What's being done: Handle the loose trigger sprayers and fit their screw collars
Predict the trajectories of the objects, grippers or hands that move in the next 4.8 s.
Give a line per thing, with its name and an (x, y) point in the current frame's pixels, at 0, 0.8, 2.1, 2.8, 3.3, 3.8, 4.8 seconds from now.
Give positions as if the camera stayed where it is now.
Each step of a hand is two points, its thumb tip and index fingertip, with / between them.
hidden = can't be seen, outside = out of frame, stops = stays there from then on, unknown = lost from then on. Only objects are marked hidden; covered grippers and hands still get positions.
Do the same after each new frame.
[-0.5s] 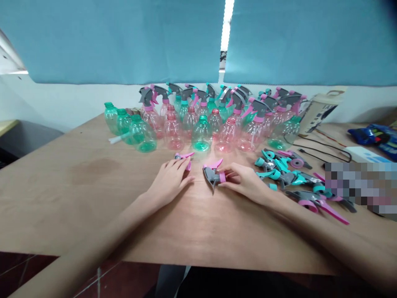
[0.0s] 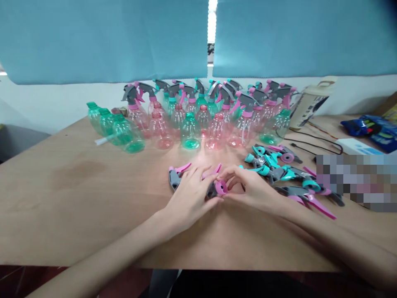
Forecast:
gray and pink trigger sprayer: (215, 186) (212, 185) (216, 184) (218, 192) (221, 196) (219, 188) (220, 190)
white round gasket: hidden hidden (221, 188) (226, 197) (230, 204) (237, 188) (232, 195)
left hand: (220, 200)/(223, 177) (216, 195)/(220, 185) (222, 197)/(226, 184) (228, 204)/(228, 190) (233, 211)/(232, 199) (228, 202)/(228, 187) (230, 201)/(228, 186)
right hand: (222, 197)/(220, 182) (229, 200)/(220, 192) (226, 202)/(220, 187) (231, 198)/(227, 197) (232, 203)/(232, 204) (238, 186)/(241, 190) (232, 197)/(237, 185)

